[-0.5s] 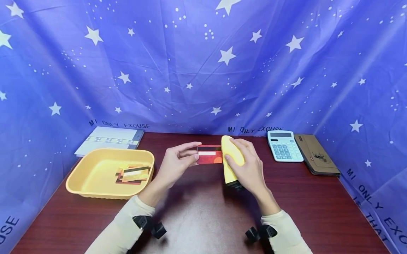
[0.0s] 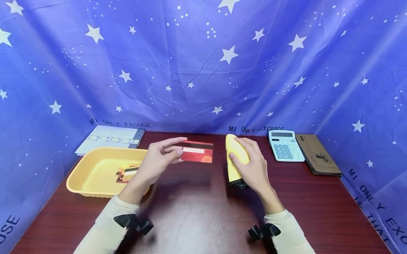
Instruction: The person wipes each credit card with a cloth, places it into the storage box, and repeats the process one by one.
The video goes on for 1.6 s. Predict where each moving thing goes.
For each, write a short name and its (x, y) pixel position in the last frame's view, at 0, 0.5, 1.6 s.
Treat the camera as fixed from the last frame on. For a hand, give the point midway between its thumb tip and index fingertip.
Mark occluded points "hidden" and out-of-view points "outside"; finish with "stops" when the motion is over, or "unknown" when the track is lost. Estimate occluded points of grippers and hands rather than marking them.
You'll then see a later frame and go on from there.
red credit card: (196, 152) (146, 150) (135, 166)
left hand: (187, 145) (136, 146) (125, 160)

